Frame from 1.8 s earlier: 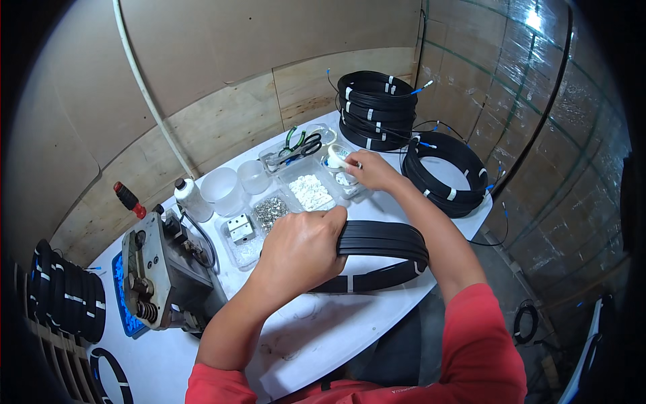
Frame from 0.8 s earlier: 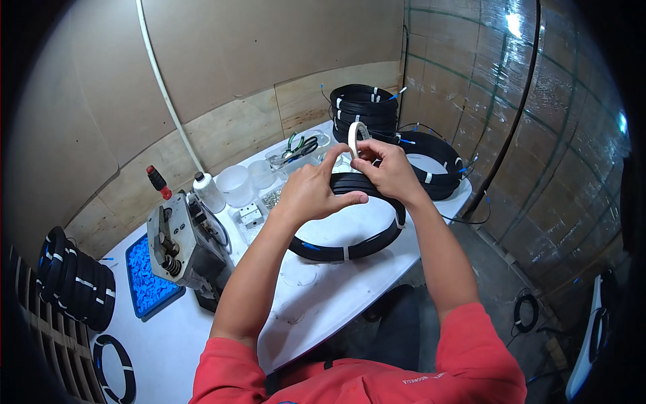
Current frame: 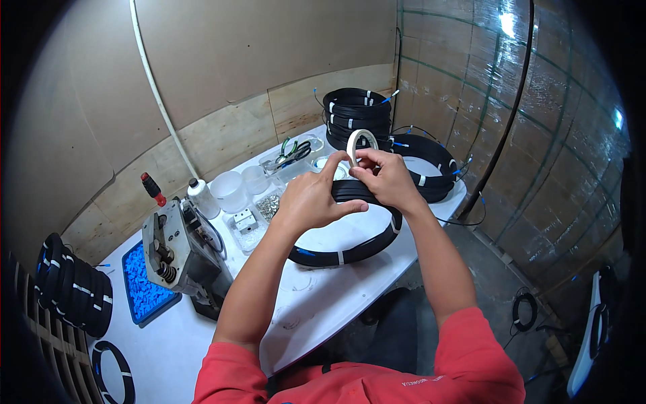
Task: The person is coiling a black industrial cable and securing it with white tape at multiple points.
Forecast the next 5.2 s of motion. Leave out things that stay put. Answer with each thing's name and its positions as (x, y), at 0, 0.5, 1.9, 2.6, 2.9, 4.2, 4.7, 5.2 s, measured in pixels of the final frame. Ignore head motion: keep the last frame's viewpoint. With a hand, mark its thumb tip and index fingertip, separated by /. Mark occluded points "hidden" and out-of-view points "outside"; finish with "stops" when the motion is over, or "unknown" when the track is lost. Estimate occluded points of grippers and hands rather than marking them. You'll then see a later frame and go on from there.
white tape roll: (362, 149) (363, 150) (347, 170) (358, 169) (362, 141) (349, 171) (347, 193) (334, 226)
left hand: (368, 210)/(340, 161) (368, 213)/(341, 170) (325, 170)/(318, 170) (316, 174)/(310, 173) (329, 172)/(313, 176) (319, 192)/(327, 169) (320, 193)/(323, 178) (329, 192)/(326, 174)
right hand: (353, 171)/(353, 158) (354, 172)/(354, 158) (341, 173)/(339, 168) (349, 171)/(349, 165) (362, 132)/(363, 132) (344, 149)/(353, 150) (338, 165)/(350, 168) (335, 207)/(342, 212)

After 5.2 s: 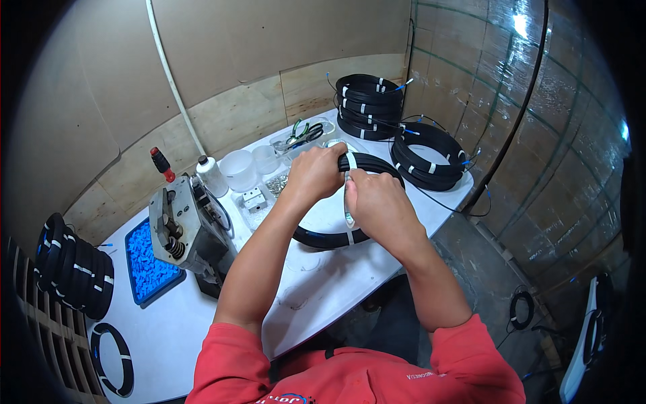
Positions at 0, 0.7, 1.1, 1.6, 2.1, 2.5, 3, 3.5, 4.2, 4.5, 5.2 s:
white tape roll: (349, 204) (344, 194) (342, 196) (342, 187) (351, 185) (345, 137) (343, 125) (351, 129) (345, 124) (346, 117) (348, 191)
left hand: (343, 172)/(341, 154) (340, 172)/(336, 157) (350, 174)/(333, 163) (349, 172)/(329, 161) (356, 179)/(336, 163) (353, 179)/(331, 164) (351, 176)/(330, 163) (353, 177)/(336, 149) (341, 171)/(340, 154) (339, 168)/(332, 157) (338, 164)/(338, 149)
right hand: (352, 185)/(358, 190) (347, 193)/(347, 173) (343, 194)/(346, 171) (361, 203)/(357, 186) (349, 155)/(335, 153) (341, 137)/(338, 128) (349, 136)/(352, 127) (344, 119)/(349, 113) (340, 115)/(347, 112) (345, 122)/(353, 118) (355, 203)/(364, 201)

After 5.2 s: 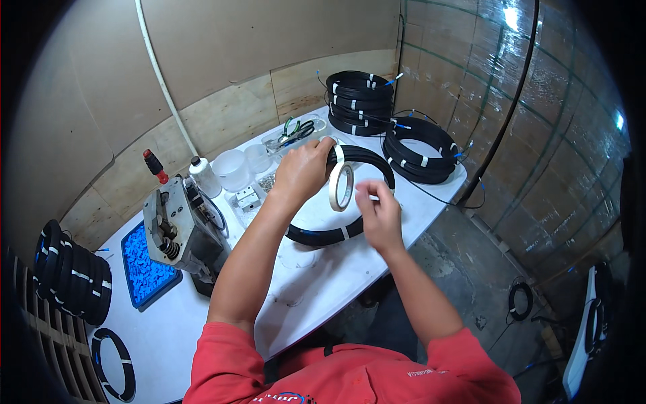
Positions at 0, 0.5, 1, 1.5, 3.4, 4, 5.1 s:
white tape roll: (341, 187) (349, 204) (351, 207) (350, 184) (392, 131) (340, 134) (344, 155)
left hand: (330, 160)/(329, 146) (330, 163)/(330, 148) (332, 160)/(328, 151) (339, 162)/(333, 151) (343, 165)/(320, 154) (344, 184)/(323, 165) (297, 182)/(300, 167)
right hand: (348, 198)/(357, 196) (343, 170)/(339, 174) (344, 171)/(338, 180) (339, 183)/(344, 190) (376, 157)/(382, 109) (346, 153)/(341, 147) (359, 161)/(349, 148)

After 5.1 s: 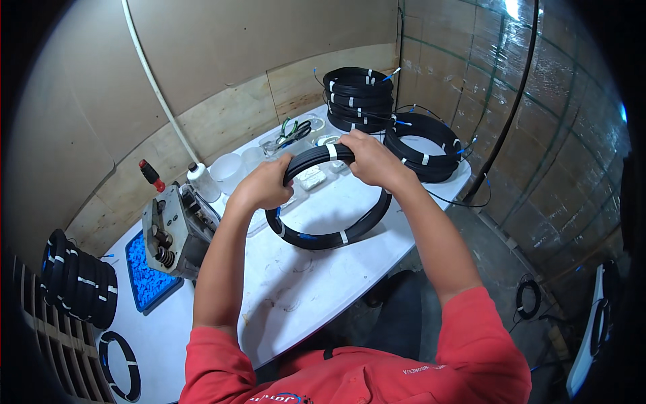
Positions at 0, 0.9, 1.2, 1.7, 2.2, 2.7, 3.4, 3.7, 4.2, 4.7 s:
black cable coil: (329, 197) (339, 195) (345, 194) (341, 194) stops
left hand: (290, 186)/(294, 170) (303, 176)/(296, 171) (307, 173)/(302, 165) (303, 172)/(295, 145) (300, 169)/(292, 162) (299, 170)/(290, 165) (297, 171)/(291, 166) (299, 172)/(292, 164) (303, 171)/(294, 163) (292, 199)/(289, 199)
right hand: (355, 162)/(344, 149) (364, 160)/(363, 149) (374, 161)/(367, 148) (360, 164)/(348, 136) (358, 163)/(350, 141) (362, 164)/(359, 150) (366, 168)/(362, 151) (373, 165)/(368, 150) (371, 161)/(371, 150) (380, 178)/(382, 173)

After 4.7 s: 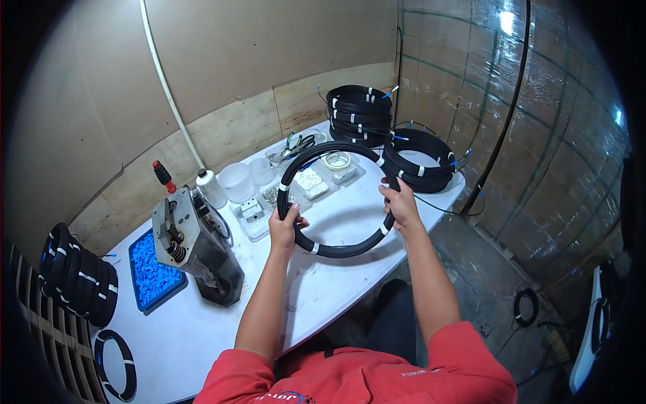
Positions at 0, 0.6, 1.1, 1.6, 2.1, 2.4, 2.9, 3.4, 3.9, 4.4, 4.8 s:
black cable coil: (338, 200) (337, 206) (336, 203) (333, 204) (335, 186) (327, 193) (332, 207) (330, 206) (333, 209) (334, 213) (337, 212)
left hand: (297, 206)/(294, 206) (299, 204)/(291, 201) (292, 204)/(288, 207) (287, 194)/(282, 200) (296, 213)/(288, 208) (283, 216)/(275, 208) (283, 214)/(280, 203) unknown
right hand: (378, 187)/(380, 182) (380, 207)/(380, 198) (383, 208)/(384, 200) (379, 214)/(383, 207) (375, 215)/(380, 213) (401, 197)/(384, 188) (384, 183)/(381, 188) (391, 177)/(380, 191) (395, 181)/(378, 188) (382, 194)/(379, 192) (382, 203)/(380, 192)

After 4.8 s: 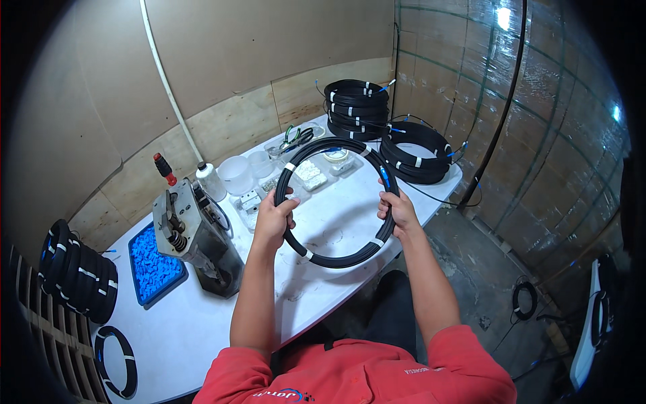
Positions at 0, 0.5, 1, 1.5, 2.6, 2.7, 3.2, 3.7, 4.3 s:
black cable coil: (336, 202) (338, 203) (334, 206) (342, 180) (334, 204) (334, 205) (332, 205) (336, 206) (337, 175)
left hand: (296, 202)/(291, 193) (299, 203)/(291, 196) (291, 204)/(285, 200) (264, 205)/(273, 196) (286, 200)/(282, 198) (287, 199)/(283, 198) (287, 197)/(281, 195) (278, 190)/(281, 185) (297, 203)/(290, 203)
right hand: (380, 193)/(378, 182) (383, 198)/(379, 183) (380, 195)/(378, 184) (388, 199)/(391, 180) (381, 177)/(378, 178) (380, 180)/(378, 180) (381, 185)/(378, 184) (384, 192)/(383, 188) (389, 199)/(386, 189)

